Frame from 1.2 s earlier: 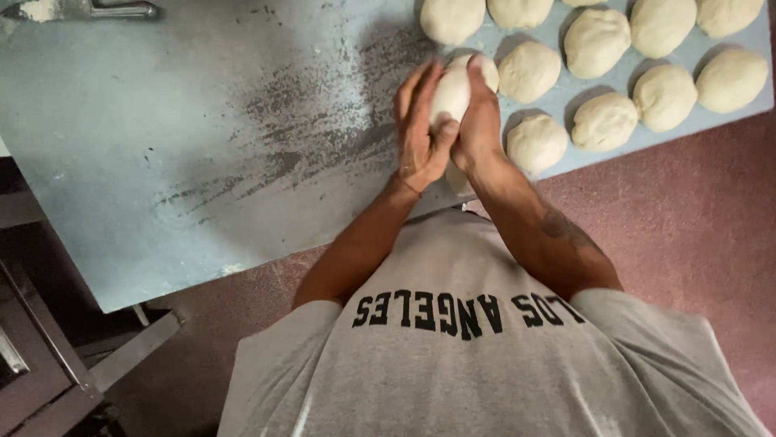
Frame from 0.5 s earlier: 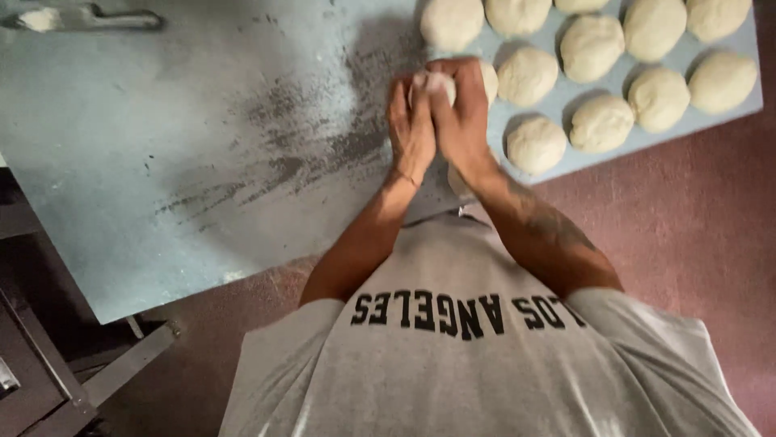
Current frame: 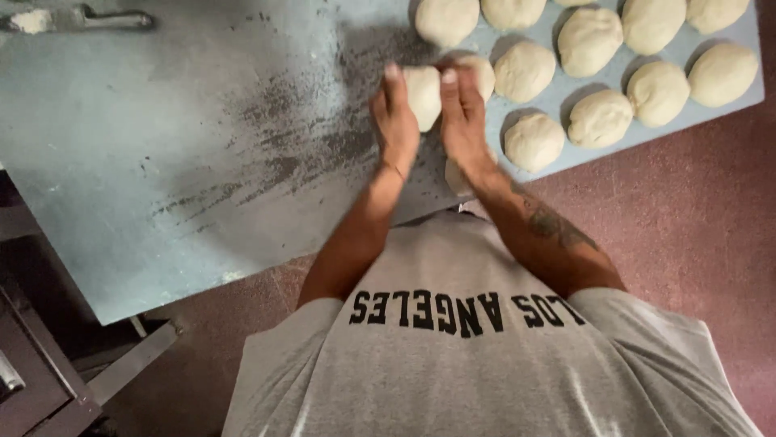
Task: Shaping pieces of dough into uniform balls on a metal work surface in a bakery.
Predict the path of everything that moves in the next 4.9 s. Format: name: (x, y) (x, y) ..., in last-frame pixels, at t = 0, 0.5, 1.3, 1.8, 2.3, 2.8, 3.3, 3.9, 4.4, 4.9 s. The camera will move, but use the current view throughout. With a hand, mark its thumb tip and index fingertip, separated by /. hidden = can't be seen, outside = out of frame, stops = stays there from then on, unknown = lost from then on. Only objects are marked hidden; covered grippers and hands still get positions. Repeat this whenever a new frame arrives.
pale round dough ball: (421, 97) (433, 96) (398, 40) outside outside stops
left hand: (391, 75)/(413, 75) (402, 77)/(416, 56) (399, 16)/(395, 11) outside unknown
right hand: (450, 75)/(436, 66) (465, 61)/(431, 66) (498, 96)/(487, 89) (659, 128)/(651, 117) outside outside (599, 75)/(600, 29) (461, 160)/(452, 130) (480, 166)/(466, 139) (430, 45)/outside

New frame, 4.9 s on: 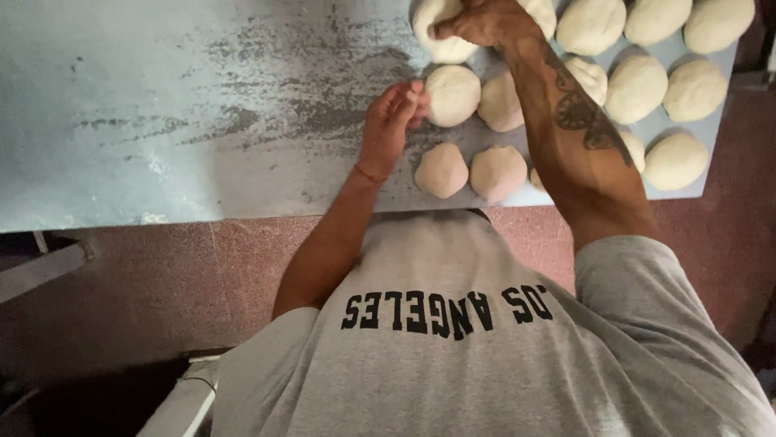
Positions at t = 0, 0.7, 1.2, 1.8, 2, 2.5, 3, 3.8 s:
pale round dough ball: (444, 28) (451, 81) (468, 32) (506, 58) (450, 42) (469, 69) (458, 13) (457, 15)
left hand: (411, 91)/(427, 88) (424, 50)/(434, 5) (418, 27)/outside (441, 125)/(468, 1) (400, 76)/(455, 23) (483, 82)/(466, 5) outside (452, 4)/outside
right hand: (425, 36)/outside (478, 31)/(461, 40) (479, 29)/(485, 10) (614, 31)/outside (554, 63)/outside (504, 44)/(467, 39) (476, 15)/(485, 10) (466, 37)/(458, 13)

